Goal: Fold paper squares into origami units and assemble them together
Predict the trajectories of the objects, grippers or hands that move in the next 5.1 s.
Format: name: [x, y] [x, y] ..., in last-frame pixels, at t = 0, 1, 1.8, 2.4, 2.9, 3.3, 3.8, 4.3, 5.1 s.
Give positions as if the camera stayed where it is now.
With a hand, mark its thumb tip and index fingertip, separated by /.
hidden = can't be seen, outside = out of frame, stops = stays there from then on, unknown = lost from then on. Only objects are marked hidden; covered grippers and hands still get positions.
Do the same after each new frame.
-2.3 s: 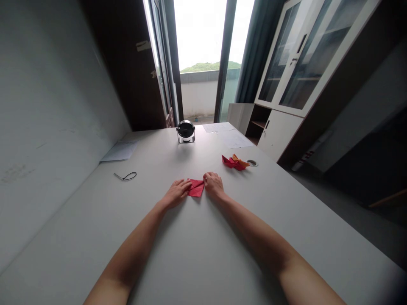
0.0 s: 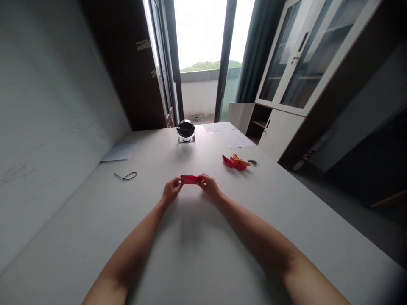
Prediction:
red folded origami paper: [190, 180] [191, 184] [191, 185] [193, 186] [194, 186] [193, 186] [193, 189] [191, 189] [187, 190]
left hand: [184, 183]/[184, 183] [188, 188]/[187, 190] [187, 189]/[187, 183] [187, 191]/[192, 184] [189, 191]/[192, 183] [189, 191]/[193, 183] [187, 189]/[191, 187] [187, 189]/[190, 187] [192, 193]/[192, 188]
right hand: [196, 181]/[195, 182] [196, 184]/[198, 187] [196, 185]/[197, 182] [194, 188]/[196, 184] [203, 180]/[203, 181] [196, 186]/[198, 183] [204, 179]/[203, 180] [199, 181]/[200, 182] [195, 189]/[193, 188]

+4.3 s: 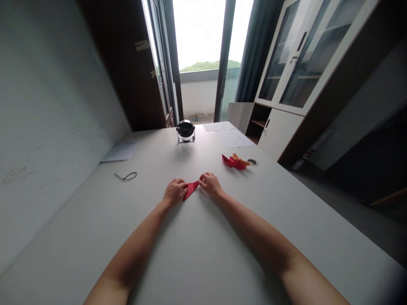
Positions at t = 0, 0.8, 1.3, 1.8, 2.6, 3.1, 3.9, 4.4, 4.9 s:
red folded origami paper: [191, 189] [187, 189] [187, 189] [188, 189] [191, 187] [187, 186] stops
left hand: [187, 189]/[190, 186] [192, 193]/[192, 187] [190, 191]/[192, 187] [190, 194]/[193, 188] [189, 189]/[192, 187] [182, 188]/[186, 183] [183, 179]/[187, 178] [185, 180]/[189, 178] [189, 185]/[188, 174]
right hand: [199, 181]/[200, 182] [195, 189]/[193, 188] [196, 189]/[193, 188] [196, 188]/[193, 187] [197, 187]/[193, 184] [195, 188]/[192, 186] [191, 190]/[188, 181] [192, 187]/[195, 185] [191, 189]/[191, 189]

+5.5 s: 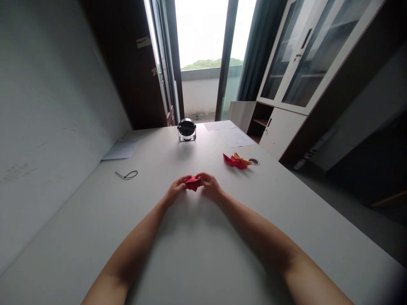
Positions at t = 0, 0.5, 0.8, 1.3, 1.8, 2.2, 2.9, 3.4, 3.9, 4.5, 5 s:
left hand: [188, 184]/[191, 177] [187, 181]/[190, 179] [187, 181]/[191, 179] [186, 181]/[188, 176] [185, 181]/[188, 175] [186, 183]/[189, 175] [189, 184]/[192, 177] [189, 184]/[190, 181] [190, 183]/[191, 187] stops
right hand: [199, 181]/[196, 178] [196, 182]/[196, 183] [196, 185]/[196, 186] [196, 185]/[194, 186] [198, 187]/[195, 186] [195, 186]/[194, 184] [195, 183]/[196, 184] [194, 183]/[197, 186] [195, 182]/[198, 184] [194, 183]/[196, 182] [194, 183]/[194, 182]

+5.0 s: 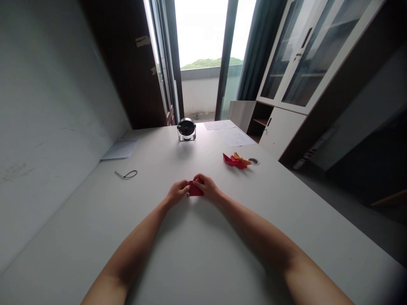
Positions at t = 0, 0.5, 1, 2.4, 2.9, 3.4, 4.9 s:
red folded origami paper: [196, 188] [194, 186] [194, 189] [199, 191] [191, 177] [189, 178] [192, 183]

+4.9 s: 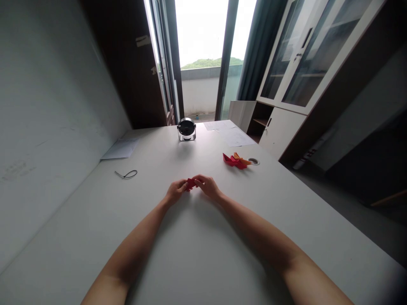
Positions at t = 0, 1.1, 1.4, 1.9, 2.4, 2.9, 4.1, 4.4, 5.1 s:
left hand: [189, 184]/[192, 184] [190, 185]/[191, 189] [190, 187]/[188, 192] [191, 187]/[190, 193] [186, 180]/[188, 182] [185, 180]/[188, 181] [190, 184]/[192, 184] [191, 187]/[192, 186] [187, 183]/[187, 183]
right hand: [195, 181]/[193, 181] [192, 186]/[194, 190] [193, 184]/[195, 187] [194, 182]/[195, 185] [192, 186]/[194, 189] [193, 185]/[195, 189] [196, 181]/[194, 183] [195, 181]/[194, 184] [192, 187]/[191, 183]

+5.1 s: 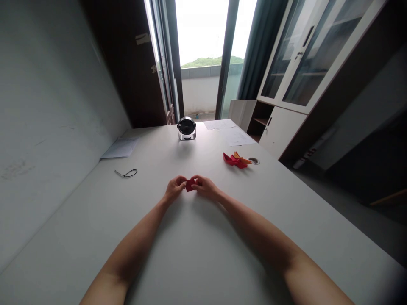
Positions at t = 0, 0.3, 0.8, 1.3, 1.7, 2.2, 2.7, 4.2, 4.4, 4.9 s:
right hand: [192, 187]/[191, 182] [194, 185]/[194, 184] [193, 187]/[193, 186] [194, 185]/[196, 188] [193, 184]/[190, 182] [193, 182]/[193, 186] [196, 179]/[196, 183] [194, 184]/[194, 184] [195, 182]/[195, 184] [197, 180]/[197, 182]

